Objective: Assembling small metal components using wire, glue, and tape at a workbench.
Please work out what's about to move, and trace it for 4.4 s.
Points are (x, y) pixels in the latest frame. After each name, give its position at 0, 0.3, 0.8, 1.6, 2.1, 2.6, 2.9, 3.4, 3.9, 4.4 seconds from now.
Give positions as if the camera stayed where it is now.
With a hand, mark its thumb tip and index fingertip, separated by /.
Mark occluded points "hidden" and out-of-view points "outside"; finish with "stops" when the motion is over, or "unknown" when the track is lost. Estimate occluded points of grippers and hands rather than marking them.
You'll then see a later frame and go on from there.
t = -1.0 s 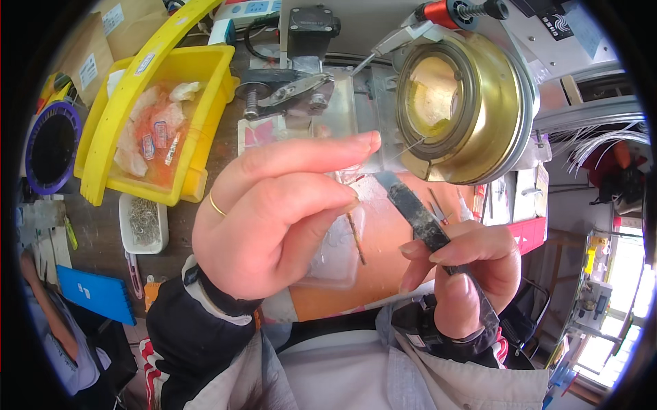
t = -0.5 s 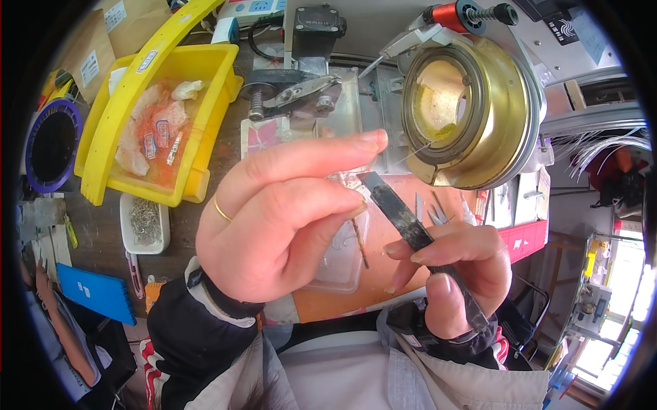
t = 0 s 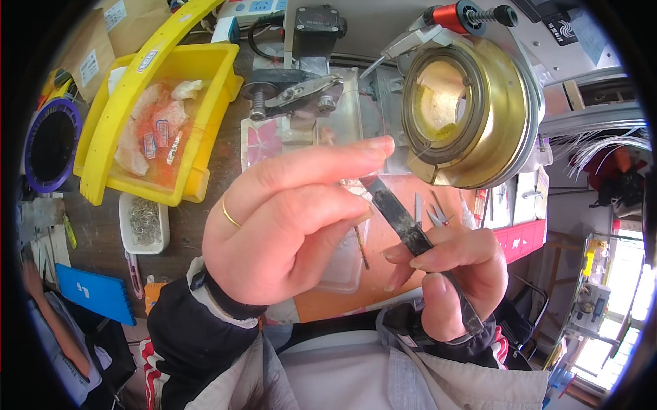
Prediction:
long black flat metal tool: (420, 247) (414, 254) (409, 246) (487, 289) (390, 313) (347, 325) (371, 308) (383, 331) (375, 341) (383, 348)
small knife with black taped handle: (418, 211) (418, 211) (418, 211) (418, 211) (418, 211) (418, 211) (470, 263) (472, 394) (452, 385) (455, 397)
left hand: (350, 203)/(353, 202) (347, 204)/(356, 205) (348, 199)/(354, 198) (337, 192)/(337, 188) (378, 309)/(388, 295) (347, 295)/(356, 284) (372, 320)/(380, 299) (389, 334)/(402, 316) (402, 343)/(396, 332) (407, 350)/(401, 338)
right hand: (412, 278)/(420, 257) (406, 281)/(415, 265) (402, 270)/(408, 253) (478, 300)/(509, 271) (397, 327)/(396, 322) (409, 225)/(421, 217) (435, 230)/(435, 226) (430, 330)/(427, 327) (420, 333)/(412, 332) (421, 341)/(424, 336)

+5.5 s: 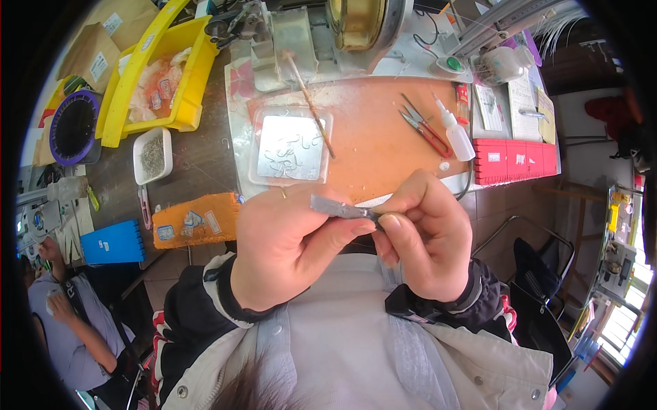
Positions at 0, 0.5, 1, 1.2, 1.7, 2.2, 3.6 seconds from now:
long black flat metal tool: hidden hidden hidden hidden hidden (312, 227) (272, 227)
small knife with black taped handle: (351, 211) (354, 209) (352, 210) (353, 218) (350, 211) (388, 144) (387, 152)
left hand: (361, 230)/(354, 217) (366, 227)/(356, 221) (371, 228)/(363, 221) (372, 231)/(365, 222) (370, 222)/(361, 228) (303, 156)/(338, 167) (244, 142)/(280, 151)
right hand: (380, 220)/(386, 219) (379, 222)/(386, 221) (381, 222)/(390, 222) (384, 221)/(382, 226) (380, 220)/(384, 216) (416, 155)/(412, 146) (435, 125)/(442, 117)

